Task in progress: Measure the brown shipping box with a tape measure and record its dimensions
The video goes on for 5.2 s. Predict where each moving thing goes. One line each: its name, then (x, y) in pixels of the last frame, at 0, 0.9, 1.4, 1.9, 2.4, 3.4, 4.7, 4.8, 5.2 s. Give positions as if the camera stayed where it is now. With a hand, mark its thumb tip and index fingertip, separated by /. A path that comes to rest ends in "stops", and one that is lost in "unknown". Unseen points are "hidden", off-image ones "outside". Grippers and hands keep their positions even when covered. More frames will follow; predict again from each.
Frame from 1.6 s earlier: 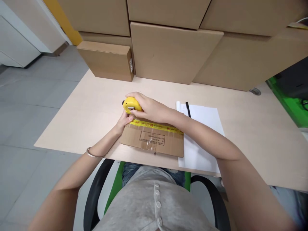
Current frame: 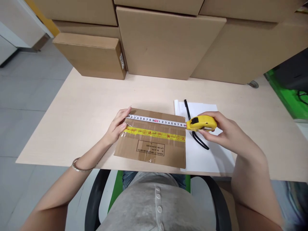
brown SF shipping box with yellow tape: (153, 137) (153, 138) (152, 137) (152, 134) (155, 129) (156, 136) (156, 133) stops
yellow tape measure: (202, 123) (206, 124) (155, 115) (195, 116) (223, 133) (164, 119) (222, 130) (222, 130) (227, 129)
right hand: (198, 131)/(198, 121) (197, 133)/(201, 122) (150, 125)/(152, 112) (193, 112)/(192, 112) (220, 137)/(218, 126) (153, 128)/(147, 112) (202, 136)/(214, 120) (202, 136)/(213, 119) (203, 135)/(216, 117)

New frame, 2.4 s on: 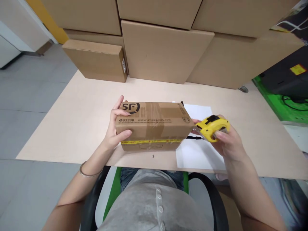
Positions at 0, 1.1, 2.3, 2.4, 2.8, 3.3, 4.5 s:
brown SF shipping box with yellow tape: (154, 126) (153, 131) (154, 129) (154, 129) (154, 128) (154, 130) (162, 132)
yellow tape measure: (213, 128) (165, 113) (212, 126) (213, 126) (216, 124) (131, 109) (159, 92)
left hand: (128, 134)/(128, 115) (122, 128)/(126, 102) (119, 128)/(124, 107) (119, 128)/(124, 107) (120, 128)/(118, 98) (123, 131)/(119, 102) (152, 114)/(148, 88)
right hand: (210, 130)/(209, 122) (152, 121)/(147, 107) (196, 131)/(205, 115) (196, 131)/(204, 115) (196, 129)/(206, 112) (126, 115)/(114, 104) (152, 99)/(149, 85)

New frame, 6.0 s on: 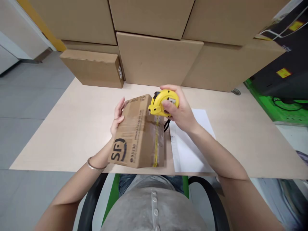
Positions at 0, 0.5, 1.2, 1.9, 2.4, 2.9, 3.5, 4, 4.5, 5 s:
brown SF shipping box with yellow tape: (138, 132) (151, 134) (152, 133) (155, 131) stops
yellow tape measure: (164, 103) (146, 128) (150, 125) stops
black pen: (178, 113) (178, 113) (188, 109) (198, 127) stops
left hand: (124, 116)/(124, 100) (131, 125)/(132, 111) (133, 127)/(131, 110) (137, 123)/(134, 108) stops
right hand: (159, 102)/(159, 91) (140, 121)/(144, 121) (181, 118)/(186, 123) (177, 130)/(183, 129) stops

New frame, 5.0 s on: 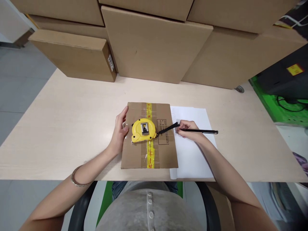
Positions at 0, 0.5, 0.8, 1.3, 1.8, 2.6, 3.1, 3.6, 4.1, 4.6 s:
brown SF shipping box with yellow tape: (150, 135) (150, 135) (150, 134) (150, 134) (151, 135) (141, 127) (153, 137) (155, 135) (155, 145) (154, 141)
yellow tape measure: (144, 130) (144, 130) (144, 130) (144, 129) (153, 123) (181, 89) (209, 142) (173, 119) (134, 117) (202, 128)
black pen: (198, 131) (187, 118) (181, 121) (173, 113) stops
left hand: (129, 127)/(127, 108) (130, 127)/(127, 108) (130, 127)/(127, 108) (129, 125)/(127, 107) (125, 127)/(124, 108) (103, 135)/(105, 133) unknown
right hand: (177, 131)/(182, 131) (177, 124)/(189, 131) (177, 126)/(188, 135) (142, 143)/(141, 123) (148, 138)/(151, 123) (168, 98)/(168, 88) (196, 147)/(194, 135) (162, 127)/(171, 115) (131, 126)/(123, 113) (194, 135)/(198, 126)

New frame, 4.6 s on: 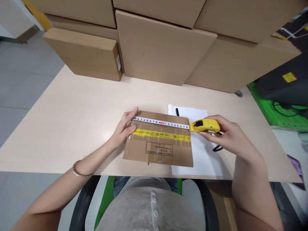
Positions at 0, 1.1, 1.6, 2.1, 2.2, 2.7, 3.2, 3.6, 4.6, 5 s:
brown SF shipping box with yellow tape: (160, 137) (160, 137) (159, 138) (159, 137) (159, 137) (157, 139) (158, 129) stops
yellow tape measure: (205, 126) (206, 125) (157, 115) (184, 104) (203, 108) (205, 124) (212, 143) (171, 113) (217, 122) (214, 119)
right hand: (198, 133)/(201, 125) (201, 133)/(203, 126) (154, 124)/(157, 115) (174, 113)/(180, 104) (195, 110)/(201, 107) (207, 121)/(199, 124) (215, 141)/(210, 140) (163, 130)/(168, 113) (207, 129)/(215, 119) (204, 127)/(212, 117)

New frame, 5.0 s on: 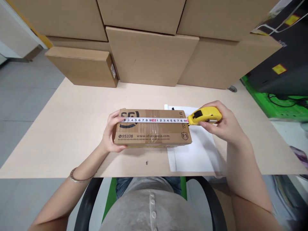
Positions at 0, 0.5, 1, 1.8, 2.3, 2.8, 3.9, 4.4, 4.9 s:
brown SF shipping box with yellow tape: (153, 128) (154, 128) (142, 132) (152, 138) (152, 137) hidden (146, 135) stops
yellow tape measure: (205, 116) (198, 114) (184, 100) (146, 98) (183, 101) (183, 100) (147, 127) stops
black pen: (175, 124) (175, 124) (175, 124) (175, 124) (175, 124) (175, 124) (176, 122) (189, 113) (193, 126)
left hand: (127, 152)/(123, 120) (128, 152)/(109, 109) (128, 181)/(125, 142) (138, 119)/(139, 97) (137, 121)/(143, 102) unknown
right hand: (194, 123)/(201, 113) (187, 122)/(193, 112) (178, 104)/(181, 96) (139, 107)/(143, 95) (176, 109)/(180, 99) (172, 106)/(179, 97) (170, 108)/(179, 117) (175, 121)/(179, 125) (172, 128)/(179, 130)

